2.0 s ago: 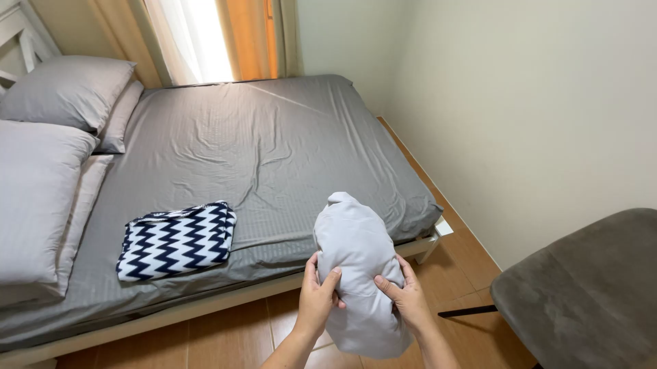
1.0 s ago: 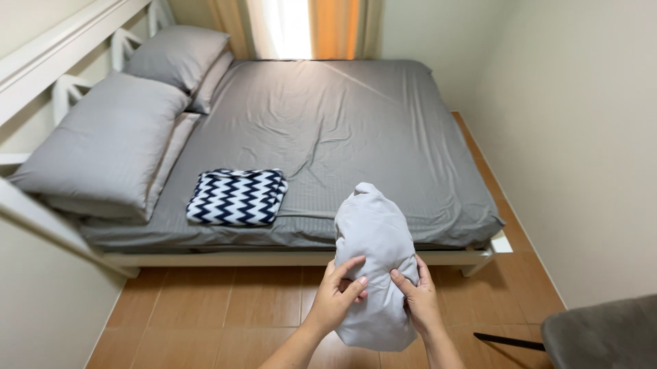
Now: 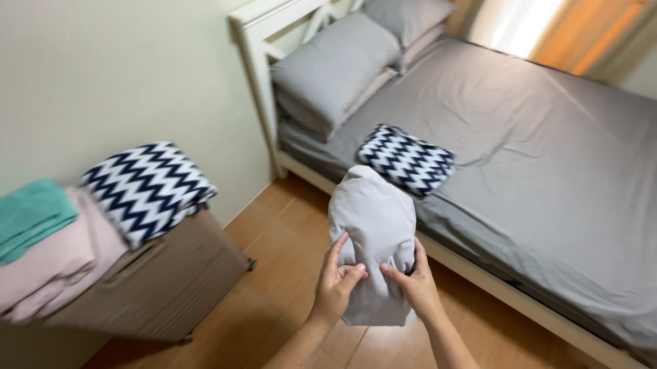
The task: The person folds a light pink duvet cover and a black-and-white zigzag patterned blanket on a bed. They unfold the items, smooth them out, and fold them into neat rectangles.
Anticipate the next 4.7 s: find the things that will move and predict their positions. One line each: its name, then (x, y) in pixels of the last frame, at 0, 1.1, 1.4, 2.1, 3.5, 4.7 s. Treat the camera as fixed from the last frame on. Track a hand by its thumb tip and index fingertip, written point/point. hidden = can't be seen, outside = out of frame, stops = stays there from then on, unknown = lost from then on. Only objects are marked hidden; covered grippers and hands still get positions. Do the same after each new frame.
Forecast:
folded light grey sheet: (374, 244) (170, 167) (144, 158) (195, 193) stops
teal cloth with black lettering: (31, 217) (31, 217) (31, 217) (49, 208) outside (77, 142)
light pink fitted sheet: (60, 261) (60, 261) (60, 261) (60, 261) (76, 120) (164, 187)
left hand: (360, 269)/(346, 236) (159, 180)/(139, 170) (140, 174)/(121, 171) (107, 218)/(76, 203) outside (109, 159)/(100, 134)
right hand: (382, 267)/(406, 236) (186, 166)/(201, 137) (162, 177)/(158, 155) (140, 209)/(142, 198) (128, 122)/(138, 112) (179, 181)/(190, 171)

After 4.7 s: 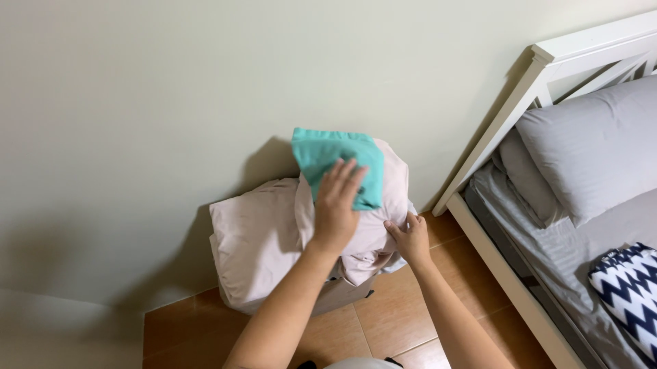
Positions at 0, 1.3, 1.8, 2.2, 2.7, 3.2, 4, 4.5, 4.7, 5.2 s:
teal cloth with black lettering: (339, 166) (360, 189) stops
light pink fitted sheet: (368, 220) (397, 231) stops
folded light pink sheet bundle: (259, 241) (254, 222) (218, 215) (290, 234) outside outside outside outside outside outside
left hand: (353, 191)/(365, 166) (275, 248)/(271, 225) (208, 239)/(207, 219) (302, 301)/(320, 295) outside outside outside outside outside outside
right hand: (386, 223)/(399, 213) (342, 231)/(332, 228) (336, 232)/(329, 227) (431, 245)/(379, 219) outside outside outside outside outside outside

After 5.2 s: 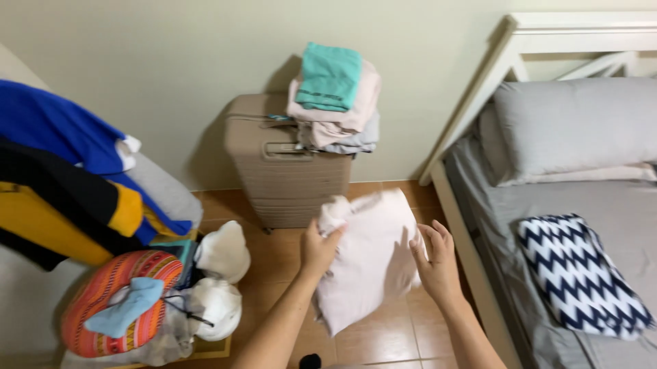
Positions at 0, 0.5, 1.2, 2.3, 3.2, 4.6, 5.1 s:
teal cloth with black lettering: (328, 77) (328, 77) (328, 77) (272, 73) (268, 94) (268, 94) hidden
light pink fitted sheet: (344, 115) (344, 115) (344, 115) (333, 95) (324, 61) (432, 235) (518, 332)
folded light pink sheet bundle: (366, 256) (300, 164) (254, 93) (247, 121) (247, 121) (247, 121) hidden
left hand: (344, 227)/(335, 224) (257, 172)/(271, 169) (251, 108)/(215, 104) (284, 85)/(271, 60) (304, 87)/(298, 63) (399, 215)/(413, 211) (490, 291)/(504, 296)
right hand: (413, 242)/(421, 227) (308, 181)/(322, 162) (266, 110)/(278, 82) (356, 100)/(374, 90) (355, 131)/(368, 129) (426, 254)/(440, 252) outside

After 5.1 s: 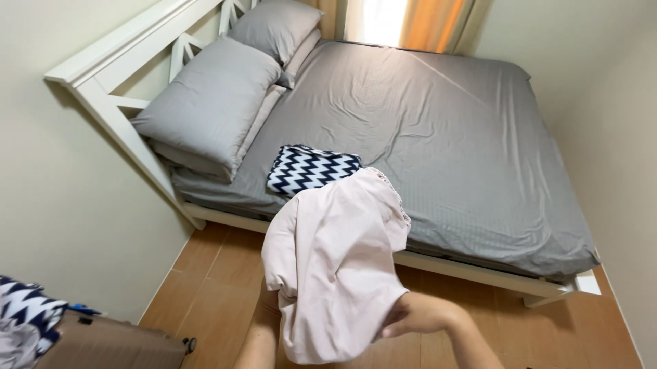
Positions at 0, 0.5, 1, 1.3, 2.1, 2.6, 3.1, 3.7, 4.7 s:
light pink fitted sheet: (334, 261) (393, 241) (461, 188) (475, 170) (474, 189) (491, 185) (507, 143) (513, 138) (509, 146)
left hand: (300, 258)/(308, 247) (350, 220)/(360, 217) (416, 174)/(426, 159) (438, 134)/(443, 120) (445, 193)/(428, 178) (496, 138)/(500, 138) (527, 147)/(523, 129) (542, 87)/(546, 85) (496, 129)/(489, 131)
right hand: (385, 326)/(377, 310) (444, 225)/(440, 224) (538, 170)/(520, 170) (550, 144)/(531, 141) (493, 197)/(489, 199) (489, 196)/(490, 184) (576, 109)/(559, 105) (514, 142)/(521, 139) (586, 88)/(570, 87)

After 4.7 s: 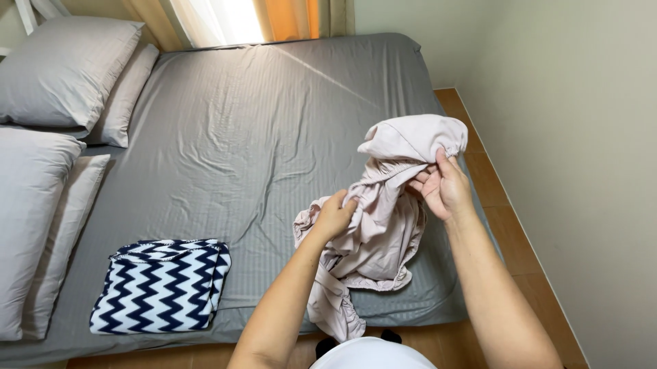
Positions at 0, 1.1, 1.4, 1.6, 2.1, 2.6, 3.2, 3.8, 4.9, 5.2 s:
light pink fitted sheet: (375, 225) (370, 239) (371, 235) (359, 246) (366, 238) (361, 242) (368, 242) (367, 254) (375, 230) (355, 216)
left hand: (356, 200)/(352, 197) (361, 187)/(361, 175) (349, 195)/(353, 194) (349, 181)/(351, 183) (327, 182)/(332, 178) (331, 180)/(335, 172) (341, 197)/(345, 191) (360, 218)/(380, 201) (361, 144)/(371, 137) (317, 109)/(319, 103)
right hand: (442, 147)/(425, 139) (416, 176)/(398, 166) (430, 164)/(415, 153) (362, 222)/(380, 196) (412, 177)/(384, 171) (387, 217)/(400, 198) (407, 166)/(389, 157) (405, 179)/(387, 172) (339, 219)/(338, 217) (358, 211)/(351, 209)

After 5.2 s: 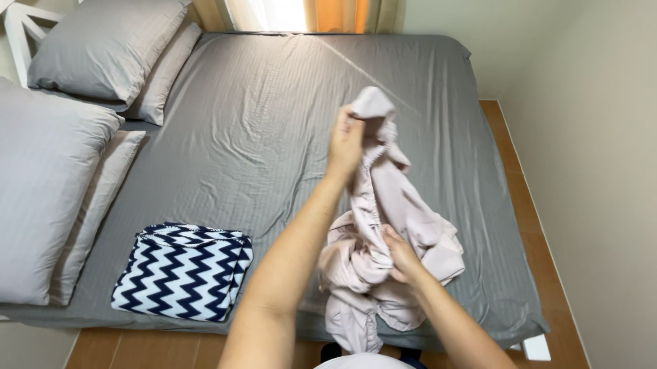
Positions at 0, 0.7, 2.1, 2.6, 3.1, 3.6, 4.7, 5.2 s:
light pink fitted sheet: (382, 236) (405, 226) (447, 188) (431, 185) (456, 189) (476, 193) (472, 143) (460, 125)
left hand: (359, 117)/(362, 111) (364, 140)/(353, 115) (481, 192)/(467, 183) (419, 205)/(418, 203) (508, 200)/(499, 192) (583, 223)/(571, 226) (506, 71)/(499, 66) (493, 49)/(487, 48)
right hand: (384, 228)/(376, 224) (463, 195)/(452, 198) (517, 135)/(501, 132) (510, 123)/(497, 119) (498, 123)/(483, 136) (504, 107)/(495, 110) (468, 71)/(467, 91) (428, 63)/(428, 75)

